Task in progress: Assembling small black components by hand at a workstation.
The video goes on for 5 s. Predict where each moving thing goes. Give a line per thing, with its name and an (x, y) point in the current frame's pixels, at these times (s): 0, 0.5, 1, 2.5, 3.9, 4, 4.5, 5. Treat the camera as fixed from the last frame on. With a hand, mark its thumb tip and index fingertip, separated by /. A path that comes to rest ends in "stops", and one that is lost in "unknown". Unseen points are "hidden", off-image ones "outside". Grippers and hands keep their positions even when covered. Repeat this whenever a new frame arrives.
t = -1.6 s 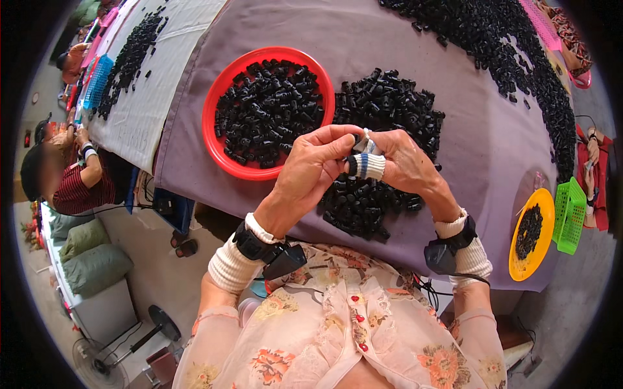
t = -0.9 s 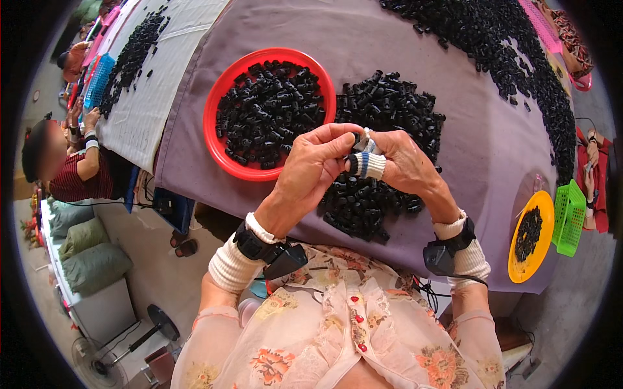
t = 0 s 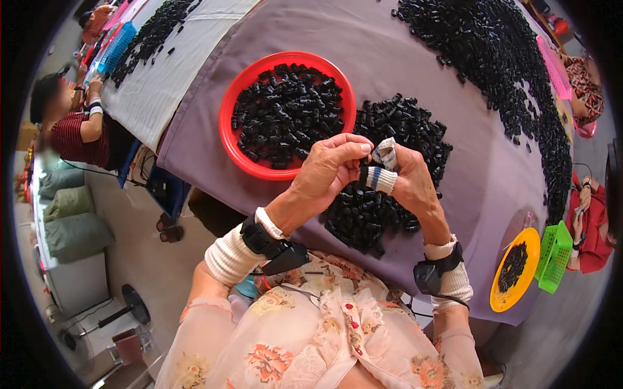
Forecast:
small black plastic component: hidden hidden hidden hidden (370, 136) (369, 136) (371, 145) (372, 150)
left hand: (359, 146)/(365, 141) (258, 96)/(257, 86) (373, 212)/(390, 194) (372, 183)/(374, 171) (357, 126)/(373, 118) (356, 127)/(373, 118) (361, 133)/(376, 126) (361, 138)/(376, 132)
right hand: (365, 173)/(375, 165) (423, 142)/(430, 151) (425, 154)/(429, 161) (410, 157)/(418, 163) (375, 152)/(386, 149) (374, 155)/(384, 150) (367, 165)/(379, 155) (366, 170)/(373, 160)

